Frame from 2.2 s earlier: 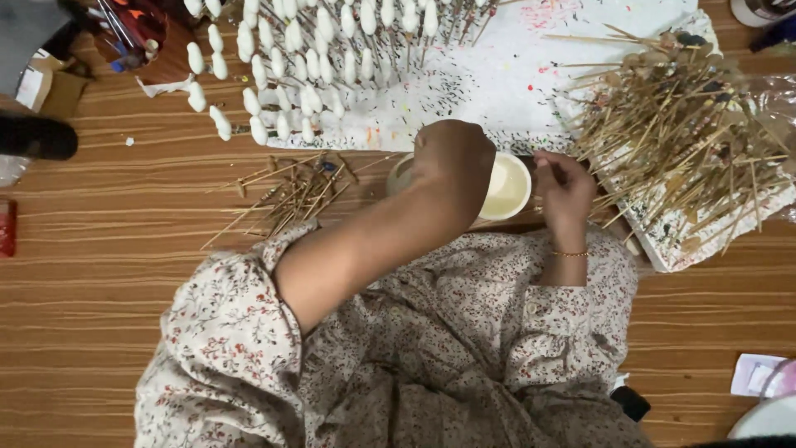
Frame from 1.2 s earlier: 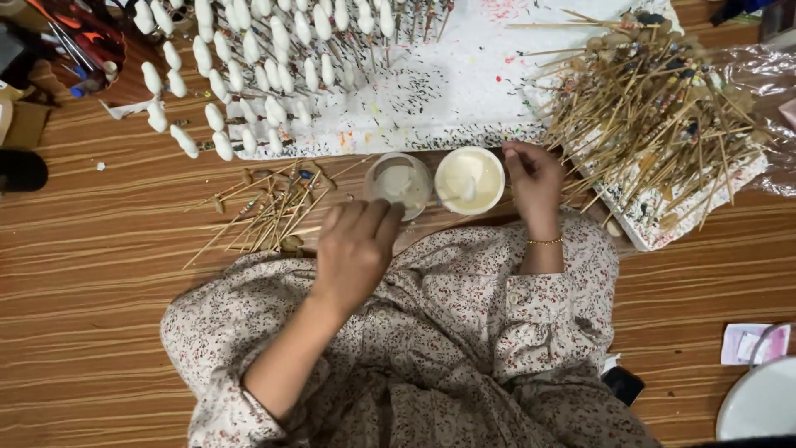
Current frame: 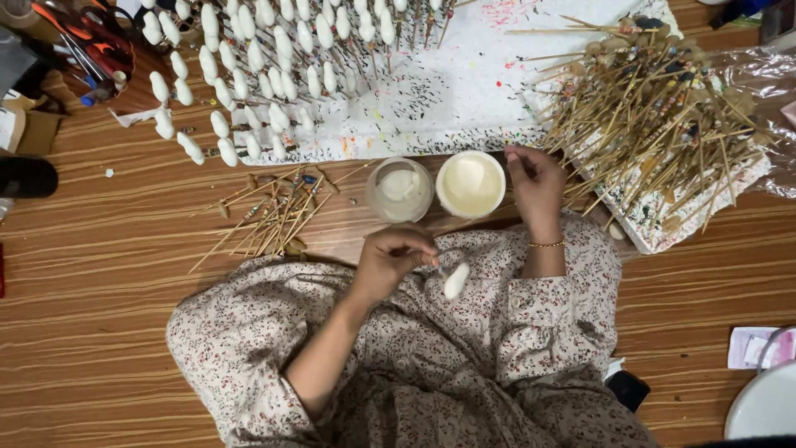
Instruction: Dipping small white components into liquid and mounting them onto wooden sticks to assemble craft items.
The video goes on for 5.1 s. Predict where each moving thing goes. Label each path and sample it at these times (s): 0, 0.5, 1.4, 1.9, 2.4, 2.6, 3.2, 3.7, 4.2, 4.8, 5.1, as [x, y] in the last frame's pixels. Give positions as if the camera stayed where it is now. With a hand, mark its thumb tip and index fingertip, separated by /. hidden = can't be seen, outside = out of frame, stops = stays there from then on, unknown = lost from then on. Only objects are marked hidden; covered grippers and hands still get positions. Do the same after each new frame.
beaded wooden stick with white-coated head: [438, 265] [437, 255] [409, 215] [427, 241] [446, 290] [448, 293] [394, 242] [369, 183] [383, 186] [397, 189] [398, 187]
left hand: [437, 260]/[435, 253] [434, 260]/[434, 257] [408, 218]/[407, 208] [427, 247]/[433, 239] [453, 285]/[452, 285] [455, 287]/[453, 286] [383, 248]/[390, 245] [401, 201]/[400, 203] [400, 198]/[407, 202] [411, 199]/[419, 198] [413, 205]/[419, 203]

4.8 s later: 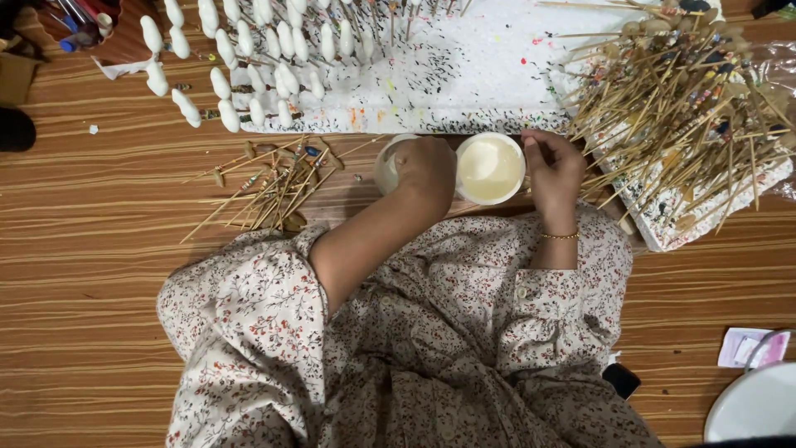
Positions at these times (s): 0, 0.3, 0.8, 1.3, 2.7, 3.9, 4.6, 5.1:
beaded wooden stick with white-coated head: [403, 162] [406, 159] [395, 184] [382, 214] [365, 180] [322, 102] [328, 92] [333, 88]
left hand: [417, 174]/[426, 173] [419, 180]/[425, 178] [410, 172]/[412, 174] [393, 212]/[388, 200] [366, 189]/[368, 182] [341, 108]/[341, 98] [349, 101]/[344, 95] [352, 103]/[351, 100]

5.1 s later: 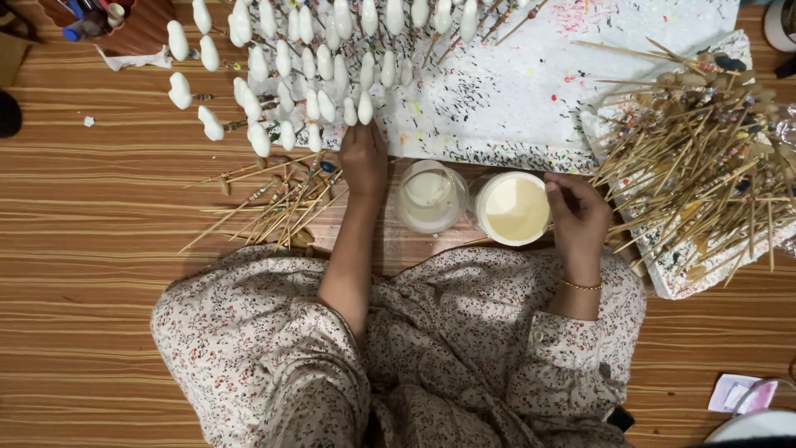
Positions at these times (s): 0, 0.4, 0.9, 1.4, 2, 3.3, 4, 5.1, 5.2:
beaded wooden stick with white-coated head: [366, 119] [363, 116] [369, 117] [366, 112] [363, 99] stops
beaded wooden stick with oval head: hidden hidden hidden hidden hidden [371, 203] [469, 228] [496, 207] [517, 206]
left hand: [369, 124]/[369, 121] [368, 119]/[369, 121] [372, 121]/[372, 124] [368, 125]/[363, 112] [355, 172]/[355, 171] [372, 215]/[369, 208] [483, 235]/[481, 215] [489, 214]/[492, 210] [500, 209]/[502, 212]
right hand: [550, 186]/[550, 180] [552, 185]/[551, 178] [550, 186]/[549, 179] [551, 183]/[549, 176] [555, 181]/[556, 174] [562, 198]/[569, 185] [544, 215]/[540, 200] [574, 185]/[579, 176] [575, 179]/[578, 171]

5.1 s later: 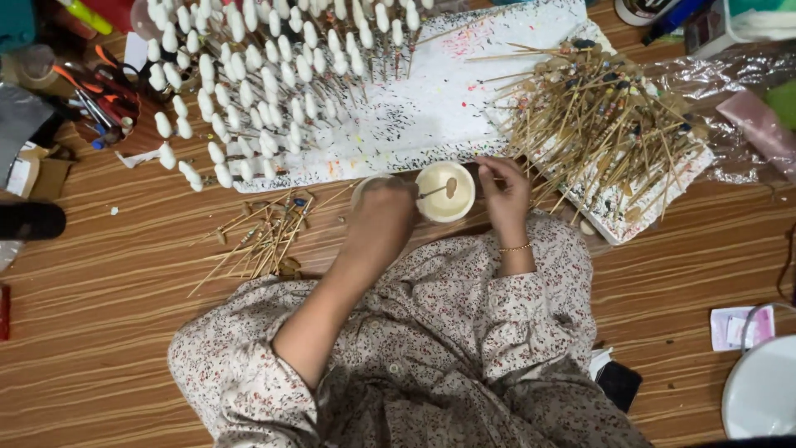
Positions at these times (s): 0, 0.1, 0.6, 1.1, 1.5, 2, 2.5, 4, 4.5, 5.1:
beaded wooden stick with oval head: [413, 199] [430, 195] hidden hidden hidden [399, 224] [404, 229] [402, 232] [405, 227] [396, 226]
left hand: [407, 205]/[411, 203] [416, 199]/[421, 203] [431, 184]/[440, 192] [430, 178]/[441, 185] [426, 180]/[434, 188] [395, 234]/[401, 220] [402, 237]/[404, 229] [403, 238]/[404, 226] [408, 233]/[407, 226] [397, 229]/[401, 217]

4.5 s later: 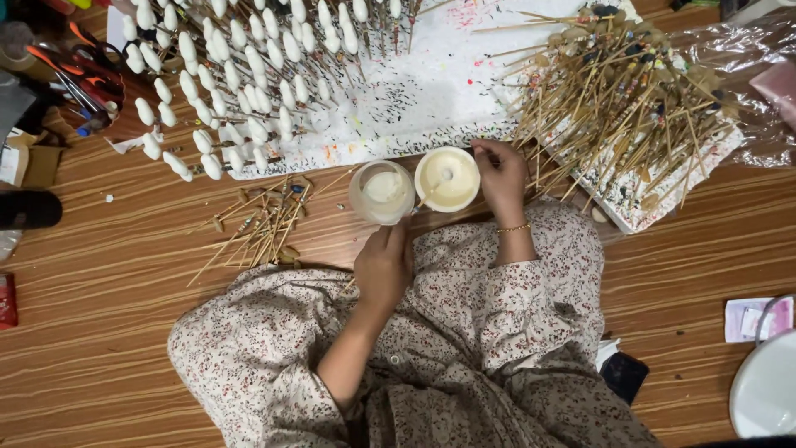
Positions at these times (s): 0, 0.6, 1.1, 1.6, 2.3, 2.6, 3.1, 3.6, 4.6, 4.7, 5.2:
beaded wooden stick with oval head: [403, 223] [393, 224] [391, 224] [397, 208] [411, 199] [416, 195] [426, 189] [404, 229] [403, 230] [400, 235] [400, 238]
left hand: [407, 230]/[405, 222] [394, 227]/[398, 214] [391, 225]/[395, 213] [405, 220]/[403, 207] [438, 170]/[445, 179] [439, 172]/[447, 180] [412, 198]/[417, 202] [403, 235]/[404, 221] [404, 232]/[400, 222] [399, 236]/[398, 224] [395, 244]/[394, 230]
right hand: [478, 152]/[471, 143] [477, 153]/[472, 144] [477, 153]/[472, 144] [478, 153]/[472, 144] [476, 153]/[471, 145] [475, 152]/[471, 146] [493, 151]/[488, 143] stops

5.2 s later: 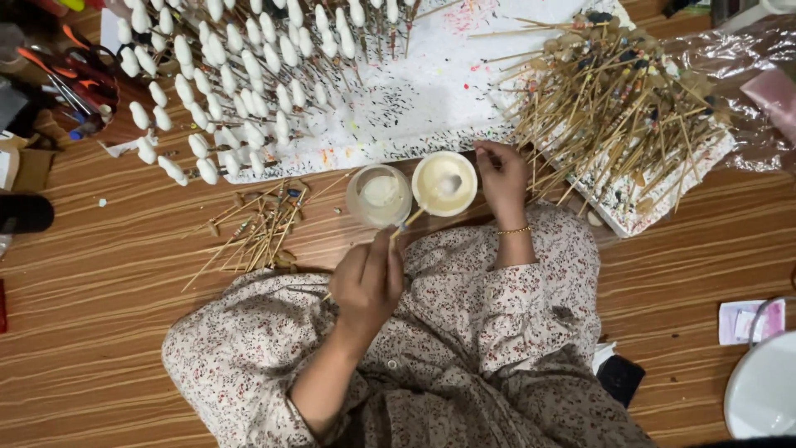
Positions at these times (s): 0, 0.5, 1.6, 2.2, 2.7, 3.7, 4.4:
beaded wooden stick with oval head: [393, 236] [388, 227] [388, 227] [381, 225] [384, 225] hidden [376, 209]
left hand: [388, 242]/[387, 229] [385, 230]/[386, 219] [395, 229]/[395, 218] [385, 226]/[386, 214] [386, 229]/[386, 216] [403, 208]/[402, 199] [366, 213]/[368, 217]

